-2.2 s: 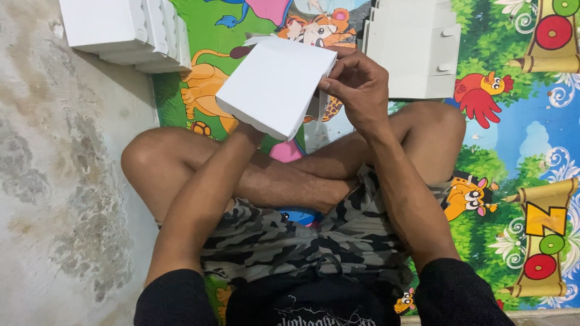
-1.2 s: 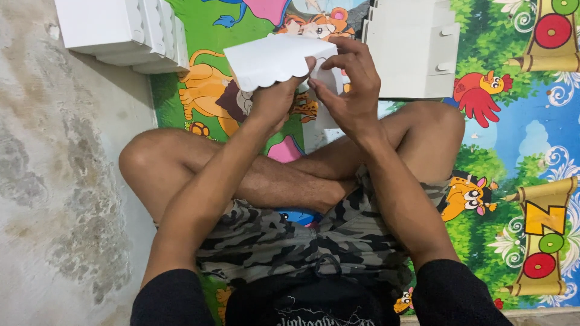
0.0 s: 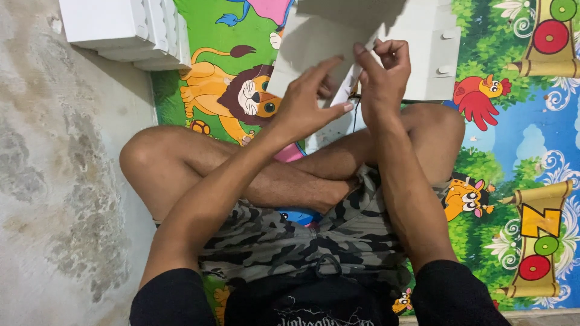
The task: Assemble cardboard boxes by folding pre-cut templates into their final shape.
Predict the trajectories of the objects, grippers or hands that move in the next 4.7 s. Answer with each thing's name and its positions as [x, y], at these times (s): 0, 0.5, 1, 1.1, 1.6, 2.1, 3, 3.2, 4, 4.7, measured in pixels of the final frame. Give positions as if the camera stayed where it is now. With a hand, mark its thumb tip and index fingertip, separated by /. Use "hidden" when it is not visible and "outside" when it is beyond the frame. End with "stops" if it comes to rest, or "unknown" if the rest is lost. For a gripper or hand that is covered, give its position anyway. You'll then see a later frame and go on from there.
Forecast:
white cardboard box with scalloped lid: [331, 45] [289, 69] [277, 55] [278, 54] [281, 44] [282, 44] [279, 53] [281, 52] [277, 61] [278, 69]
left hand: [352, 107]/[343, 56] [332, 93]/[326, 65] [311, 65]/[310, 56] [314, 65]/[318, 51] [318, 67]/[311, 60] [316, 62]/[311, 64] [313, 62]/[307, 66] [313, 62]/[307, 64] [323, 71]/[324, 48] [320, 73]/[322, 55]
right hand: [360, 48]/[381, 56] [326, 75]/[347, 70] [323, 79]/[325, 74] [323, 76]/[323, 70] [333, 62]/[330, 60] [334, 62]/[333, 56] [328, 66]/[325, 59] [329, 64]/[326, 59] [336, 59]/[333, 63] [334, 62]/[335, 66]

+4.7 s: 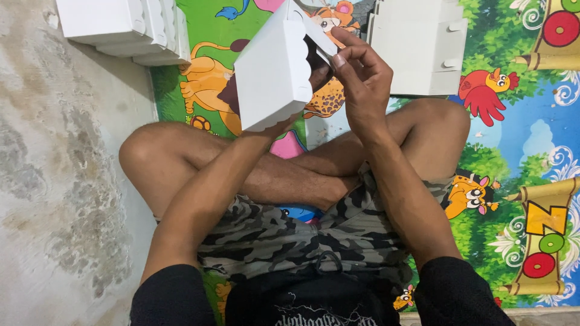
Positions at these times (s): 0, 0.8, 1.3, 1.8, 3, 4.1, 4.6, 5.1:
white cardboard box with scalloped lid: [279, 65] [275, 68] [276, 65] [282, 60] [323, 46] [355, 35] [292, 37] [312, 55]
left hand: [322, 68]/[324, 50] [321, 72]/[322, 48] [279, 100]/[283, 87] [322, 68]/[327, 61] [319, 87]/[315, 58] [307, 50]/[324, 29] [307, 66]/[307, 80] [324, 91]/[326, 84]
right hand: [336, 58]/[337, 62] [333, 75]/[336, 71] [332, 76]/[338, 66] [333, 69]/[340, 61] [398, 23]/[351, 24] [403, 24]/[401, 39] [319, 61]/[324, 61] [336, 60]/[333, 64]

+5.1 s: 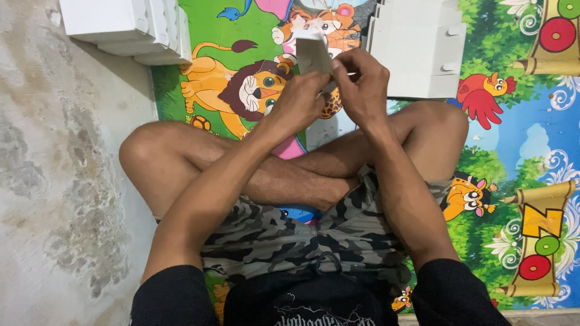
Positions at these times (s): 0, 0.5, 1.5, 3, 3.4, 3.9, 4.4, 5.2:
white cardboard box with scalloped lid: [314, 58] [318, 70] [300, 68] [298, 67] [300, 67] [300, 65] [300, 55] [304, 59]
left hand: [326, 94]/[328, 87] [325, 93]/[317, 98] [314, 70]/[315, 56] [314, 70]/[307, 63] [318, 68]/[310, 56] [322, 74]/[321, 55] [322, 67]/[318, 51] [324, 70]/[327, 56]
right hand: [338, 64]/[335, 68] [351, 68]/[350, 66] [330, 66]/[330, 63] [330, 65]/[327, 60] [332, 65]/[329, 63] [334, 60]/[332, 58] [333, 62]/[330, 50] [335, 68]/[336, 66]

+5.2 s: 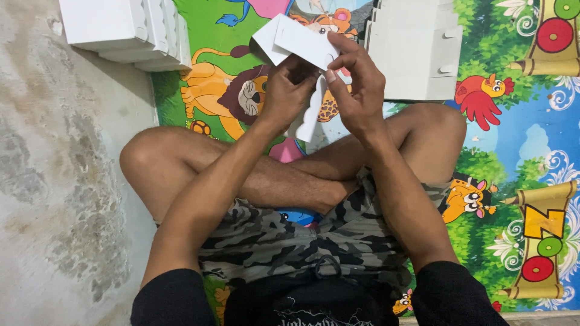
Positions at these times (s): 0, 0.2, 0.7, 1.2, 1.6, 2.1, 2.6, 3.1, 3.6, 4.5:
white cardboard box with scalloped lid: [299, 63] [298, 73] [296, 73] [297, 74] [292, 71] [293, 79] [308, 57] [304, 55] [301, 57] [313, 88]
left hand: [320, 73]/[322, 60] [319, 75]/[323, 60] [321, 78]/[322, 59] [329, 82]/[331, 75] [318, 79]/[326, 75] [324, 81]/[327, 63] [312, 82]/[326, 74] [322, 71]/[321, 78] [324, 70]/[310, 92] [310, 52]/[317, 56]
right hand: [330, 71]/[331, 70] [331, 72]/[332, 72] [331, 72]/[335, 69] [331, 82]/[341, 72] [327, 79]/[332, 72] [329, 82]/[337, 73] [329, 71]/[339, 69] [314, 76]/[333, 68] stops

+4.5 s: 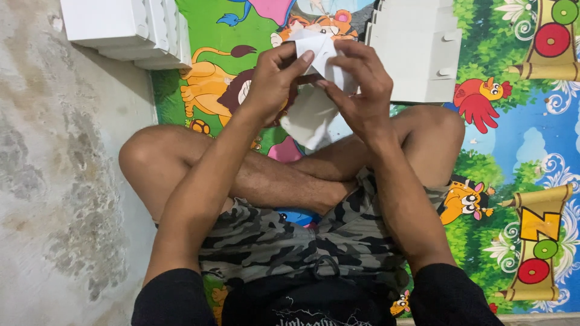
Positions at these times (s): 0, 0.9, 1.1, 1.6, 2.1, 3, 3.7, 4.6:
white cardboard box with scalloped lid: [315, 89] [318, 91] [317, 90] [318, 90] [317, 90] [308, 85] [300, 90] [302, 91]
left hand: [313, 53]/[320, 56] [329, 70]/[326, 70] [330, 71]/[327, 75] [330, 72]/[325, 73] [323, 70]/[320, 61] [329, 74]/[330, 62] [328, 73]/[329, 61] [334, 83]/[342, 71]
right hand: [318, 78]/[330, 61] [351, 60]/[347, 51] [344, 61]/[344, 62] [339, 63]/[338, 62] [339, 63]/[339, 60] [338, 70]/[335, 69] [333, 75]/[333, 72] [332, 86]/[349, 69]

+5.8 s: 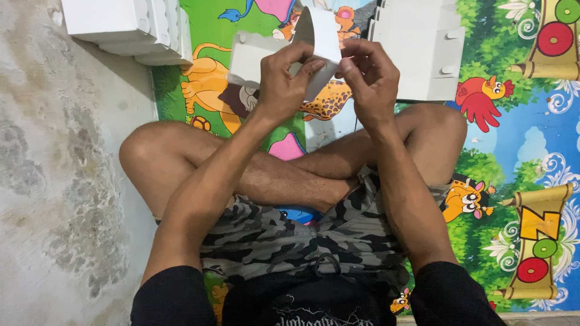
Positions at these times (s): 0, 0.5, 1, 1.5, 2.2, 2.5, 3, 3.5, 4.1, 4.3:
white cardboard box with scalloped lid: [299, 56] [305, 60] [302, 66] [333, 33] [331, 35] [344, 41] [336, 44] [350, 54] [348, 44] [335, 48]
left hand: [321, 59]/[318, 65] [329, 73]/[326, 77] [320, 67]/[319, 64] [322, 69]/[326, 67] [304, 59]/[284, 10] [334, 67]/[301, 26] [319, 69]/[303, 21] [325, 66]/[316, 28] [319, 48]/[319, 16] [312, 39]/[312, 24]
right hand: [344, 60]/[343, 45] [332, 65]/[334, 47] [331, 66]/[334, 48] [351, 48]/[380, 14] [354, 56]/[357, 40] [364, 63]/[366, 51] [358, 75]/[352, 64] [384, 36]/[390, 32] [389, 37]/[388, 36] [367, 48]/[368, 37]

